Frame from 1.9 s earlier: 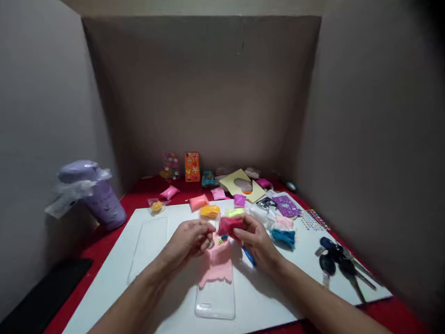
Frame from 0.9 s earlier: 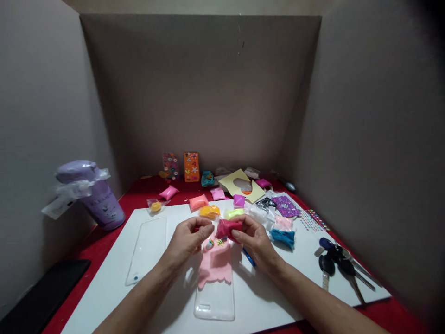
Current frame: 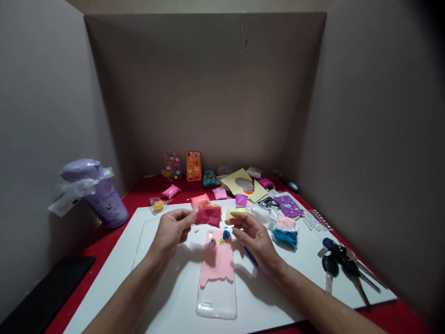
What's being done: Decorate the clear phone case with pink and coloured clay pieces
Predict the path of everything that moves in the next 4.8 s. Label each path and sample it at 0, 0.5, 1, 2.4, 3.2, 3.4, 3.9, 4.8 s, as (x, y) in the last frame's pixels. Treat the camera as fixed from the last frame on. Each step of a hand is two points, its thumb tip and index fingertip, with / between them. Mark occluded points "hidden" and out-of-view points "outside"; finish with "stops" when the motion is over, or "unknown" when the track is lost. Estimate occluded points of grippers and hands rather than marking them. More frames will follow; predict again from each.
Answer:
dark red clay packet: (208, 215) (189, 222) stops
left hand: (201, 213)/(197, 221) (183, 216)/(179, 221) (183, 211)/(182, 211) (223, 233)/(221, 240) (227, 232)/(225, 238) (227, 233)/(221, 243) (228, 236)/(223, 244) (224, 234)/(227, 241)
right hand: (234, 230)/(232, 215) (233, 229)/(229, 228) (232, 230)/(229, 230) (231, 245)/(225, 239) (231, 242)/(228, 247) (232, 242)/(229, 244) (236, 240)/(234, 243) (235, 244)/(230, 245)

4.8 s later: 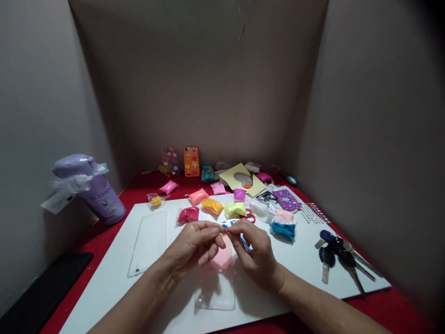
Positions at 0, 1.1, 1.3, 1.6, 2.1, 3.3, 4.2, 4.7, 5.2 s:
tiny red clay piece: (225, 228) (229, 229) (232, 228) (230, 229) (228, 236) (225, 254) (225, 252) (231, 230) (226, 235)
left hand: (222, 228)/(224, 235) (223, 229)/(228, 234) (221, 229)/(228, 233) (224, 229)/(229, 233) (226, 238)/(222, 248) (230, 253)/(225, 259) (224, 254)/(226, 263) (224, 230)/(222, 236) (228, 233)/(223, 237)
right hand: (233, 238)/(228, 238) (233, 233)/(232, 238) (235, 233)/(234, 237) (234, 232)/(233, 238) (233, 241)/(231, 243) (235, 261)/(227, 258) (230, 255)/(228, 262) (235, 232)/(233, 236) (229, 237)/(227, 241)

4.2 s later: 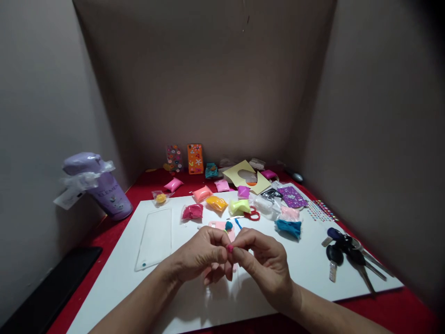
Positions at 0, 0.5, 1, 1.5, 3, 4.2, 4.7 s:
tiny red clay piece: (230, 248) (235, 227) (230, 232) stops
left hand: (229, 250)/(231, 258) (228, 226)/(226, 232) (233, 230)/(228, 233) (233, 230)/(227, 232) (228, 224)/(226, 232) (218, 214)/(215, 215) (209, 204)/(204, 221)
right hand: (235, 250)/(233, 258) (239, 229)/(237, 233) (234, 234)/(231, 237) (232, 234)/(232, 237) (233, 229)/(231, 233) (236, 235)/(228, 234) (238, 236)/(229, 234)

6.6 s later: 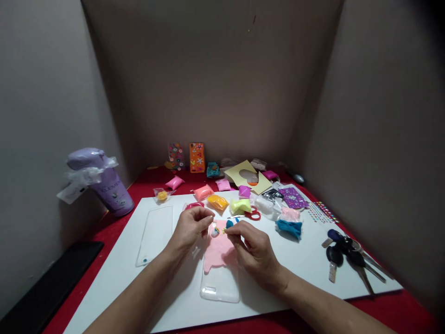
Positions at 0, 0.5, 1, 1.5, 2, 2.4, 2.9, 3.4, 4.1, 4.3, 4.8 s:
blue sculpting tool: (251, 242) (251, 242) (251, 242) (251, 242) (251, 242) (242, 235) (230, 238) (236, 223) (254, 235) (253, 233) (241, 230)
clear phone case with pink clay: (220, 258) (220, 258) (220, 258) (220, 258) (220, 258) (220, 258) (229, 266) stops
left hand: (217, 217)/(214, 217) (219, 221)/(213, 219) (213, 205)/(211, 220) (217, 215)/(212, 220) (207, 223)/(210, 218) (207, 232)/(210, 233) (209, 240)/(212, 240) (208, 211)/(212, 219) (214, 261)/(222, 266) (210, 278)/(220, 285) (237, 284)/(240, 297)
right hand: (235, 237)/(226, 238) (235, 237)/(225, 237) (234, 236)/(226, 237) (235, 231)/(231, 232) (245, 217)/(245, 224) (259, 238)/(251, 234) (247, 232)/(236, 230) (240, 228)/(236, 226) (243, 235)/(241, 240) (241, 236)/(240, 239) (239, 241)/(237, 242)

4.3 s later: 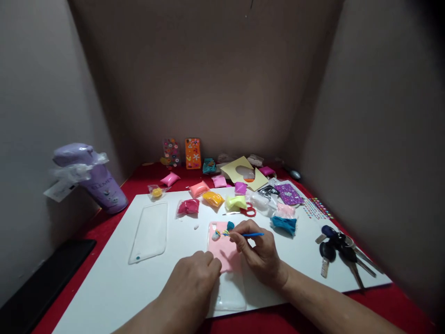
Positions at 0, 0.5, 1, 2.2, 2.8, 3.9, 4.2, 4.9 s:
blue sculpting tool: (243, 235) (237, 236) (232, 239) (230, 244) (230, 244) stops
left hand: (202, 276)/(213, 282) (229, 282)/(232, 294) (224, 274)/(231, 283) (226, 271)/(232, 282) (222, 273)/(229, 284) (221, 271)/(230, 284) (222, 271)/(230, 284) (222, 269)/(230, 279)
right hand: (234, 234)/(233, 238) (232, 239)/(230, 240) (228, 242)/(229, 249) (229, 246)/(223, 249) (229, 248)/(224, 250) (228, 247)/(223, 249) (229, 248)/(223, 250) (225, 244)/(219, 245)

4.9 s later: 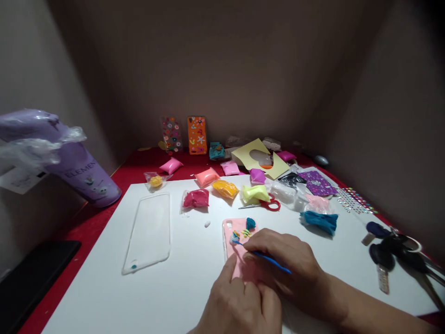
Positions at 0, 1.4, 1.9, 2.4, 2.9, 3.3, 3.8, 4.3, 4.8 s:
left hand: (250, 286)/(261, 299) (255, 295)/(263, 306) (254, 296)/(262, 307) (254, 296)/(261, 310) (255, 295)/(264, 311) (254, 295)/(263, 311) (255, 298)/(264, 315) (253, 296)/(264, 312) (254, 293)/(263, 309)

